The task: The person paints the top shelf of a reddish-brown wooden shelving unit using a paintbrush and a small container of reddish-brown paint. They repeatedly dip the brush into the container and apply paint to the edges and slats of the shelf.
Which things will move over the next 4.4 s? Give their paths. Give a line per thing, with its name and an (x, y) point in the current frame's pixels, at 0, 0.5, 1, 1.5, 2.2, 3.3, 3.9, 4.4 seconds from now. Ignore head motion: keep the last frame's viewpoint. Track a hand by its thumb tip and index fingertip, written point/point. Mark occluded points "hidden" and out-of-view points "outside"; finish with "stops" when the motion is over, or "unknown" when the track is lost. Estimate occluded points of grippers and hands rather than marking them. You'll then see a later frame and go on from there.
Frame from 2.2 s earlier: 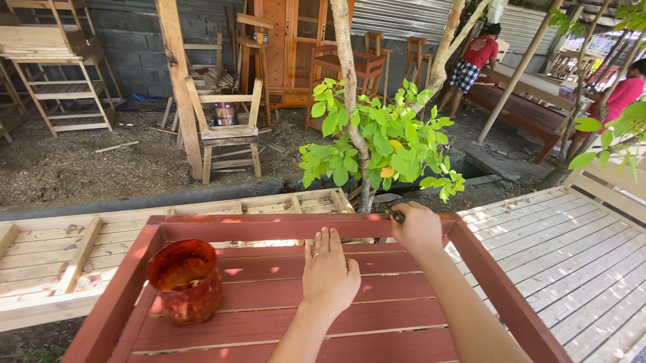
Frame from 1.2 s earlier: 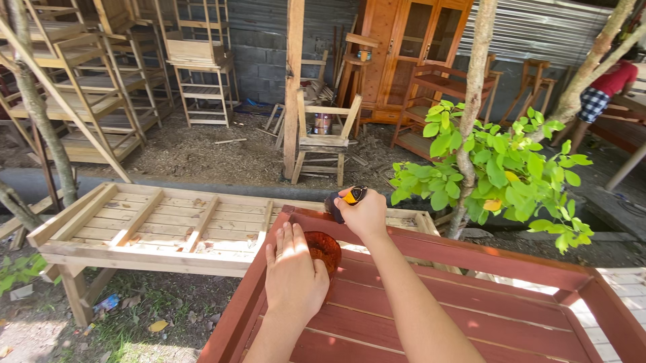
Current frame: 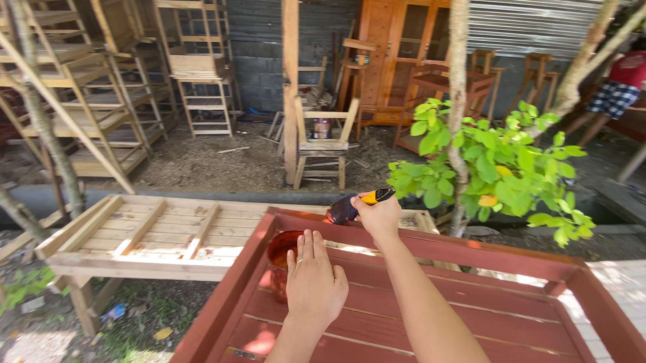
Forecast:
paintbrush with yellow and black handle: (359, 203) (463, 223) (571, 245) (626, 256) (422, 225) (455, 274) (443, 313) (489, 333)
small red paint container: (286, 262) (286, 262) (286, 262) (286, 262) (286, 262) (397, 298) (448, 323) (454, 323)
left hand: (330, 266)/(311, 232) (416, 287)/(397, 251) (470, 294)/(451, 257) (484, 300)/(465, 262) (357, 277)/(322, 224) (414, 329)/(354, 256) (470, 357)/(408, 268) (468, 357)/(410, 267)
right hand: (353, 198)/(359, 198) (458, 220)/(463, 218) (566, 241)/(578, 241) (615, 249)/(630, 245) (414, 221)/(421, 216) (441, 267)/(450, 258) (445, 331)/(440, 307) (488, 351)/(482, 324)

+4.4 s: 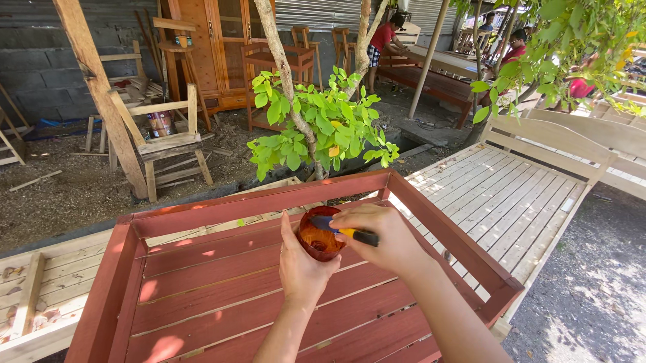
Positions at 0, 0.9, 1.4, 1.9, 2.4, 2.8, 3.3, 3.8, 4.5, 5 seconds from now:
paintbrush with yellow and black handle: (342, 229) (419, 226) (398, 198) (394, 201) (393, 196) (386, 201) (389, 201) (388, 203) (397, 207) (436, 250)
left hand: (340, 257)/(282, 212) (357, 253)/(296, 213) (384, 270)/(375, 237) (379, 262)/(362, 237) (375, 242)/(355, 220) (387, 231)/(368, 211) (384, 231)/(368, 212) (386, 213)/(370, 195) (386, 214)/(369, 199) (403, 235)/(388, 215)
right hand: (345, 241)/(336, 225) (414, 219)/(422, 222) (389, 200)/(393, 193) (385, 203)/(390, 196) (385, 196)/(387, 188) (380, 203)/(381, 191) (385, 204)/(383, 189) (384, 209)/(381, 194) (397, 212)/(396, 195) (430, 252)/(433, 231)

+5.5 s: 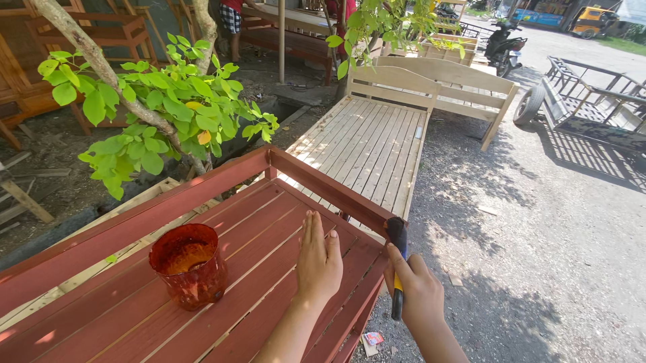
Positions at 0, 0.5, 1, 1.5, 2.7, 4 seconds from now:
paintbrush with yellow and black handle: (398, 266) (366, 252) (372, 255) (369, 248) (387, 274) (334, 220)
left hand: (333, 232)/(314, 213) (309, 225)/(292, 208) (322, 236)/(305, 215) (340, 246)/(321, 225) (343, 233)/(326, 214) (312, 229)/(296, 213)
right hand: (398, 279)/(390, 245) (366, 260)/(353, 239) (375, 264)/(363, 240) (370, 255)/(359, 234) (381, 279)/(379, 260) (330, 222)/(328, 210)

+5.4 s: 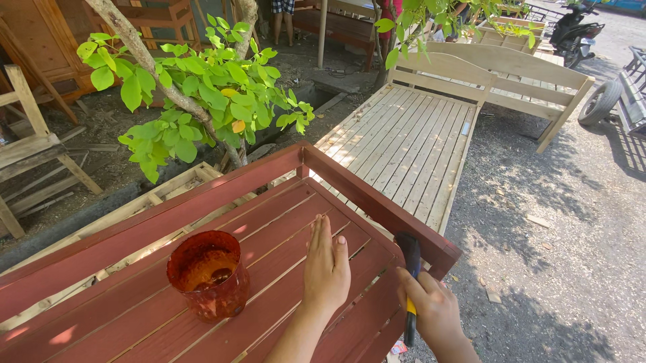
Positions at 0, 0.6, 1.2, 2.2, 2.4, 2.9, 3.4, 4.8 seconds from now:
paintbrush with yellow and black handle: (410, 286) (368, 240) (370, 232) (227, 211) (216, 224) (211, 242) (204, 249) (223, 253)
left hand: (340, 238)/(323, 216) (336, 236)/(317, 215) (328, 239)/(309, 217) (308, 265)/(283, 228) (300, 298)/(305, 287) (143, 295)/(153, 283) (152, 288)/(150, 267) (240, 287)/(204, 243)
right hand: (410, 295)/(401, 270) (369, 248)/(359, 228) (364, 237)/(361, 220) (207, 207)/(211, 207) (194, 231)/(205, 232) (205, 258)/(214, 251) (196, 259)/(206, 253) (251, 264)/(228, 263)

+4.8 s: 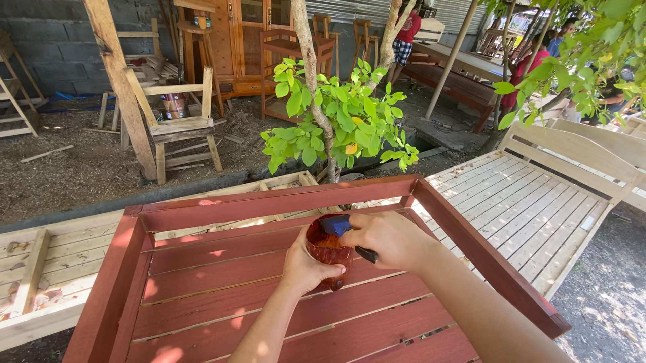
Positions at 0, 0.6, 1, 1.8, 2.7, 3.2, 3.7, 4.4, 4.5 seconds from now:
paintbrush with yellow and black handle: (348, 235) (358, 216) (362, 224) (374, 219) (442, 251) (439, 259) (411, 218) (463, 274) (466, 282)
left hand: (344, 270)/(325, 226) (348, 276)/(324, 227) (349, 277)/(327, 226) (346, 277)/(321, 225) (405, 263)/(397, 222) (406, 262)/(396, 231) (401, 252)/(388, 222) (420, 258)/(404, 227) (421, 257)/(406, 226)
right hand: (366, 252)/(350, 244) (356, 222)/(353, 211) (360, 227)/(356, 221) (380, 210)/(373, 213) (435, 257)/(434, 247) (433, 271)/(434, 258) (408, 229)/(405, 217) (454, 284)/(456, 271) (458, 290)/(459, 276)

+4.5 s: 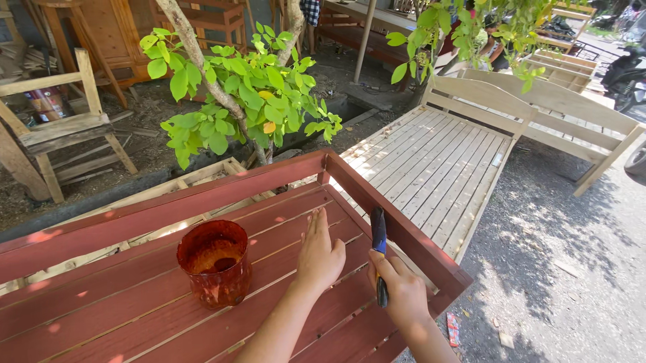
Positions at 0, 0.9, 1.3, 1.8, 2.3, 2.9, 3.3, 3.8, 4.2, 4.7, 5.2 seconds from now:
paintbrush with yellow and black handle: (380, 255) (329, 181) (342, 195) (339, 212) (343, 211) (410, 289) (448, 345) (420, 298) (374, 240) (439, 313) outside
left hand: (337, 238)/(319, 207) (316, 225)/(299, 197) (314, 225)/(298, 198) (316, 230)/(299, 202) (316, 236)/(300, 206) (351, 273)/(343, 240) (376, 290)/(370, 254) (363, 278)/(356, 245) (345, 270)/(336, 236) (377, 285)/(370, 250) (404, 312)/(397, 272)
right hand: (374, 264)/(372, 251) (322, 187)/(323, 180) (336, 202)/(336, 192) (337, 223)/(334, 210) (341, 220)/(339, 210) (399, 301)/(405, 287) (435, 351)/(438, 340) (407, 307)/(411, 295) (364, 248)/(368, 240) (428, 322)/(431, 308) outside

